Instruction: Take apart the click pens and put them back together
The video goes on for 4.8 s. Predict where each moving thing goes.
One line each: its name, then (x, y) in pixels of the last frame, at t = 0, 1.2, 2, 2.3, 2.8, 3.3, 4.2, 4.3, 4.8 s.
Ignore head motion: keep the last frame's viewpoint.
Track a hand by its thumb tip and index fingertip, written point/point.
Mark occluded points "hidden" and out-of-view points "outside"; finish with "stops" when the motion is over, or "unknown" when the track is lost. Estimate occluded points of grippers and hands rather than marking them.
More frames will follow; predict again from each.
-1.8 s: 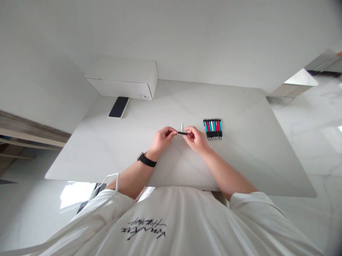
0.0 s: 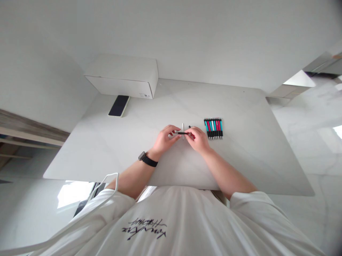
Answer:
black pen grip with silver tip: (181, 133) (177, 133) (175, 127) (175, 128) (167, 124) (167, 124) (175, 131) stops
left hand: (182, 136)/(180, 131) (157, 117)/(158, 121) (160, 118)/(159, 125) (164, 123)/(163, 114) (169, 126)/(171, 125) (169, 127)/(169, 125) (174, 133)/(174, 133) stops
right hand: (186, 135)/(185, 134) (183, 135)/(181, 134) (181, 127)/(179, 127) (180, 128)/(178, 128) (180, 126)/(176, 124) (179, 130)/(179, 130) (186, 130)/(184, 131) stops

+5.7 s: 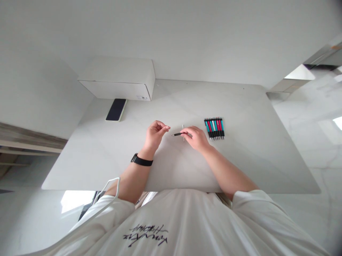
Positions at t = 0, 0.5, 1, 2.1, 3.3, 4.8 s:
black pen grip with silver tip: (177, 134) (179, 132) (171, 128) (166, 125) (176, 132) (173, 141)
red click pen barrel: hidden hidden (188, 132) hidden hidden (175, 122)
white ink refill: (183, 132) (183, 132) (183, 132) (181, 128) (185, 127) (181, 142)
left hand: (169, 127)/(166, 128) (178, 135)/(175, 131) (172, 131)/(172, 128) (167, 128)/(167, 125) (176, 134)/(178, 132) (171, 129)/(174, 128)
right hand: (183, 134)/(181, 134) (185, 132)/(182, 131) (188, 130)/(188, 129) (185, 130)/(182, 129) (185, 130)/(184, 127) (190, 130)/(188, 127)

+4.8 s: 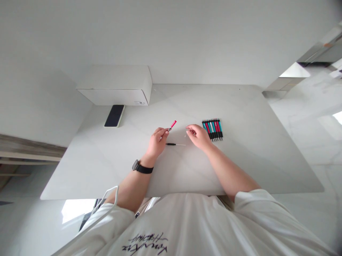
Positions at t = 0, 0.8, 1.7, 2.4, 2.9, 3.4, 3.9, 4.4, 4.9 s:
black pen grip with silver tip: (171, 144) (171, 144) (171, 144) (171, 144) (166, 131) (168, 133) (173, 136) stops
red click pen barrel: (173, 125) (177, 131) (179, 132) (195, 124) (191, 128) (187, 131) (183, 135) stops
white ink refill: (179, 144) (179, 144) (179, 144) (179, 144) (175, 129) (176, 132) hidden hidden hidden
left hand: (168, 133)/(172, 131) (172, 136)/(173, 134) (174, 137)/(175, 135) (169, 145)/(169, 141) (163, 133)/(163, 132) (165, 135)/(166, 134) (170, 137)/(171, 136) stops
right hand: (187, 133)/(186, 130) (188, 129)/(188, 127) (184, 134)/(183, 128) (195, 123)/(195, 124) (188, 129)/(189, 128) (185, 133)/(184, 132) (183, 137)/(181, 136) stops

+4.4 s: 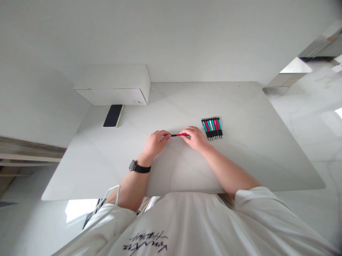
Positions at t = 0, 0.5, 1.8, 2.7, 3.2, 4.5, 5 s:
black pen grip with silver tip: (173, 135) (172, 135) (172, 135) (173, 135) (169, 139) (236, 114) hidden
red click pen barrel: (183, 134) (182, 134) (182, 134) (182, 135) (180, 137) (252, 114) (226, 121)
right hand: (182, 136)/(180, 135) (181, 136)/(179, 135) (181, 136)/(179, 135) (180, 136)/(178, 136) (178, 139)/(178, 139) (250, 115)/(249, 115) (226, 121)/(225, 120)

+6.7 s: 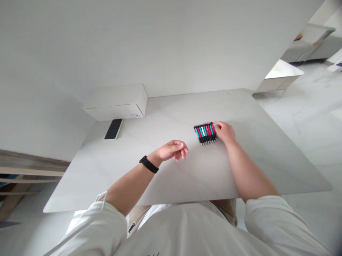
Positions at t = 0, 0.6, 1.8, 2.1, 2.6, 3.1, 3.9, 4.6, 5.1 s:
black pen grip with silver tip: hidden hidden (191, 141) (185, 142) (173, 143) (160, 145) (167, 142) (164, 142) hidden
red click pen barrel: (214, 128) (213, 127) (186, 132) (179, 133) (159, 137) (154, 135) (163, 131) (160, 130) (152, 137)
bunch of colorful click pens: (205, 133) (205, 133) (183, 141) (174, 142) (157, 142) (151, 142) (156, 141) (154, 142) (151, 146)
left hand: (186, 146)/(187, 153) (187, 149)/(189, 145) (184, 155)/(178, 136) (177, 148)/(171, 136) (159, 147)/(158, 135) (154, 147)/(148, 136) (163, 145)/(158, 134) (159, 143)/(150, 133) (147, 135)/(148, 138)
right hand: (216, 126)/(215, 126) (213, 129)/(213, 126) (187, 134)/(188, 136) (177, 137)/(178, 139) (156, 140)/(158, 142) (152, 138)/(153, 140) (162, 135)/(162, 136) (158, 135)/(159, 136) (147, 142)/(150, 141)

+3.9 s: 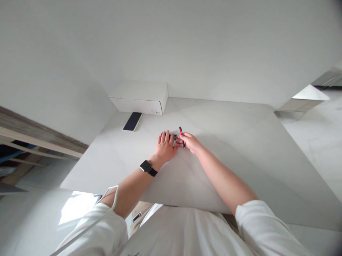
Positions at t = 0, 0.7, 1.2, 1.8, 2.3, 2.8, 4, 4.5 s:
red click pen barrel: (181, 132) (179, 131) (171, 136) hidden hidden hidden hidden hidden
left hand: (179, 146)/(175, 134) (175, 143)/(167, 132) (167, 134)/(166, 136) (157, 137)/(157, 131) (165, 141)/(169, 133) (165, 142)/(169, 134) (171, 143)/(175, 135) (171, 143)/(174, 135)
right hand: (179, 136)/(179, 137) (177, 136)/(177, 136) (165, 140)/(168, 140) (172, 144)/(176, 136) (169, 146)/(173, 136) (169, 147)/(171, 136) (192, 144)/(189, 139) (186, 154)/(179, 158)

